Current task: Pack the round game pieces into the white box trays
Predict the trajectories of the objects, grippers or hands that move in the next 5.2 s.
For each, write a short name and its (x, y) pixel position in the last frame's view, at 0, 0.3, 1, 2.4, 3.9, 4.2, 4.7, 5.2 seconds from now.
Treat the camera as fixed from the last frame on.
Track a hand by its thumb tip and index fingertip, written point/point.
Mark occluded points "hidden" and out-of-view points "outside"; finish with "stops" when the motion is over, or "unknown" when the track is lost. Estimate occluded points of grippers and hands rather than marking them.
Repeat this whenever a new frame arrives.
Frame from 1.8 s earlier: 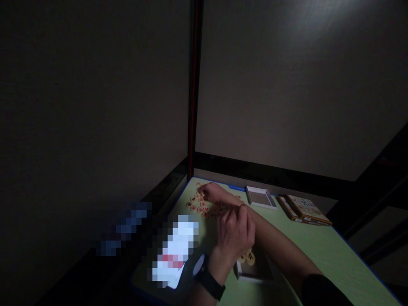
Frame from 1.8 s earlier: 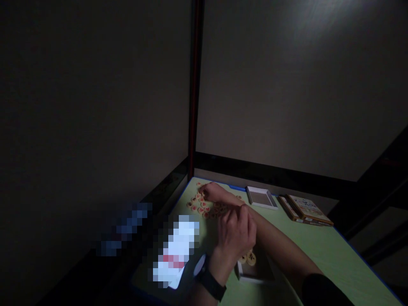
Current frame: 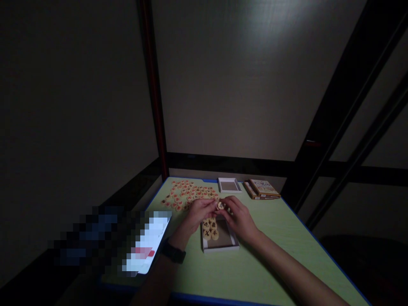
round wooden piece with black character: (221, 205) (220, 208) (214, 231) (208, 243) stops
round wooden piece with black character: hidden hidden hidden hidden hidden hidden (207, 190) (215, 200)
left hand: (221, 204)/(222, 205) (223, 207)/(224, 207) (203, 193)/(205, 193) (203, 196)/(205, 194) (201, 203)/(200, 205) (201, 203)/(200, 204) (200, 202)/(200, 204) (212, 194)/(217, 201)
right hand: (220, 210)/(217, 204) (220, 211)/(216, 203) (215, 233)/(208, 227) (207, 254)/(205, 235) (208, 196)/(211, 193) (211, 194)/(210, 191) (209, 192)/(210, 191) (215, 202)/(215, 200)

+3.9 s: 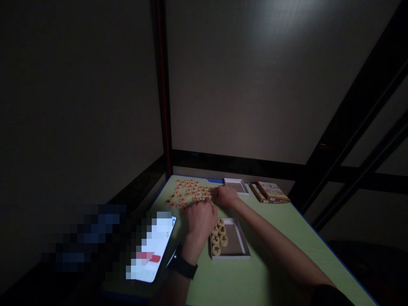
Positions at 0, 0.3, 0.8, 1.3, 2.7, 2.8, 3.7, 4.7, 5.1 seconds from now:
round wooden piece with black character: hidden hidden (213, 191) (225, 203) (230, 214) (230, 214) (235, 250) (224, 251) (225, 253)
left hand: (209, 206)/(207, 207) (209, 206)/(207, 206) (208, 205)/(207, 206) (222, 197)/(226, 204) (230, 202)/(225, 209) (230, 202)/(225, 208) (213, 205)/(211, 209) (214, 209)/(211, 215) (214, 210)/(211, 215)
right hand: (214, 198)/(217, 195) (217, 195)/(216, 192) (215, 193)/(215, 192) (224, 205)/(224, 203) (232, 219)/(229, 213) (232, 219)/(229, 213) (244, 253)/(232, 250) (240, 254)/(229, 250) (237, 238)/(231, 236)

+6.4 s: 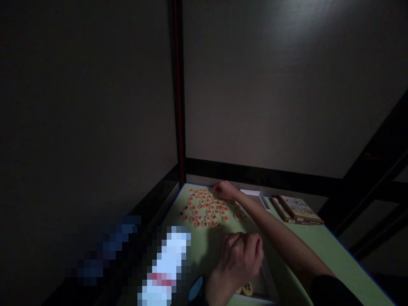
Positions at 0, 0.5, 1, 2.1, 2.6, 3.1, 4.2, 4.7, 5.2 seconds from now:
round wooden piece with red character: hidden hidden hidden hidden hidden (203, 195) (237, 207) (251, 230) (257, 239)
left hand: (256, 241)/(258, 242) (251, 240)/(251, 240) (251, 241)/(252, 243) (252, 240)/(254, 243) (253, 242)/(255, 245) (254, 243)/(255, 245) (231, 210)/(231, 209) (252, 222)/(250, 229) (259, 229)/(252, 238)
right hand: (219, 193)/(213, 193) (203, 191)/(201, 189) (203, 190)/(200, 188) (205, 196)/(201, 199) (213, 192)/(208, 194) (208, 196)/(202, 198) (239, 210)/(235, 204) (262, 240)/(257, 230) (259, 248)/(254, 238)

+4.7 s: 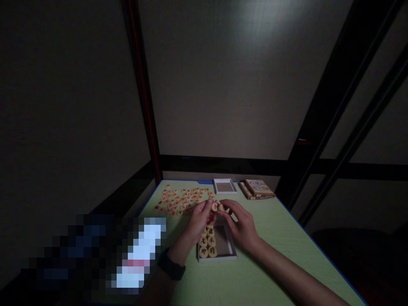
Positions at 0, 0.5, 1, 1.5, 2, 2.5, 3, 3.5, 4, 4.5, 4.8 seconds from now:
round wooden piece with red character: (215, 207) (219, 213) (219, 214) (217, 219) (215, 223) (217, 226) (217, 224) (216, 223) (216, 224) hidden hidden
left hand: (214, 199)/(216, 207) (219, 204)/(217, 213) (220, 204)/(218, 216) (205, 207)/(205, 215) (207, 211)/(207, 219) (207, 212)/(206, 220) (207, 213)/(205, 220) (207, 213)/(205, 220) (207, 212)/(205, 219) (224, 220)/(217, 218) (225, 224)/(219, 220)
right hand: (223, 212)/(219, 205) (220, 218)/(216, 212) (219, 219)/(216, 212) (220, 230)/(219, 233) (218, 228)/(214, 225) (220, 224)/(221, 222) (215, 232)/(216, 224) (218, 229)/(214, 224) (219, 230)/(213, 219) (227, 207)/(220, 202) (215, 194)/(209, 192)

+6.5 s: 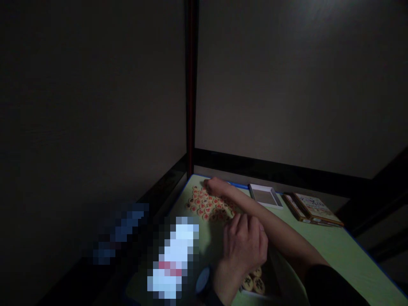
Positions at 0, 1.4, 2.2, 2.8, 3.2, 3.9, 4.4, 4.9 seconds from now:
round wooden piece with red character: (207, 183) (258, 215) (275, 239) (275, 239) (270, 242) (263, 245) (265, 246) (268, 248)
left hand: (256, 226)/(258, 229) (249, 209)/(249, 207) (283, 235)/(268, 234) (269, 225)/(261, 228) (258, 249)/(259, 239) (258, 247)/(258, 243) (261, 250)/(257, 242) (265, 254)/(259, 245)
right hand: (211, 191)/(206, 189) (261, 219)/(256, 212) (276, 244)/(273, 234) (279, 247)/(279, 244) (270, 253)/(263, 248) (271, 249)/(266, 247) (273, 254)/(269, 248) (276, 257)/(270, 248)

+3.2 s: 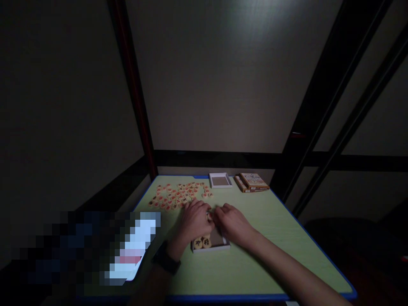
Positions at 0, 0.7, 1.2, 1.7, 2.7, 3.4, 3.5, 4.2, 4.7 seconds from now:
left hand: (210, 220)/(211, 213) (211, 219)/(212, 216) (213, 220)/(212, 216) (215, 222)/(212, 218) (150, 195)/(152, 195) (157, 197)/(160, 196) (170, 192)/(174, 193) (189, 191)/(193, 192) (192, 184)/(194, 186)
right hand: (219, 221)/(215, 219) (220, 218)/(218, 217) (221, 221)/(218, 217) (224, 223)/(219, 216) (225, 221)/(221, 217) (223, 221)/(222, 217) (221, 218)/(222, 217) (226, 212)/(224, 212) (226, 211)/(224, 211)

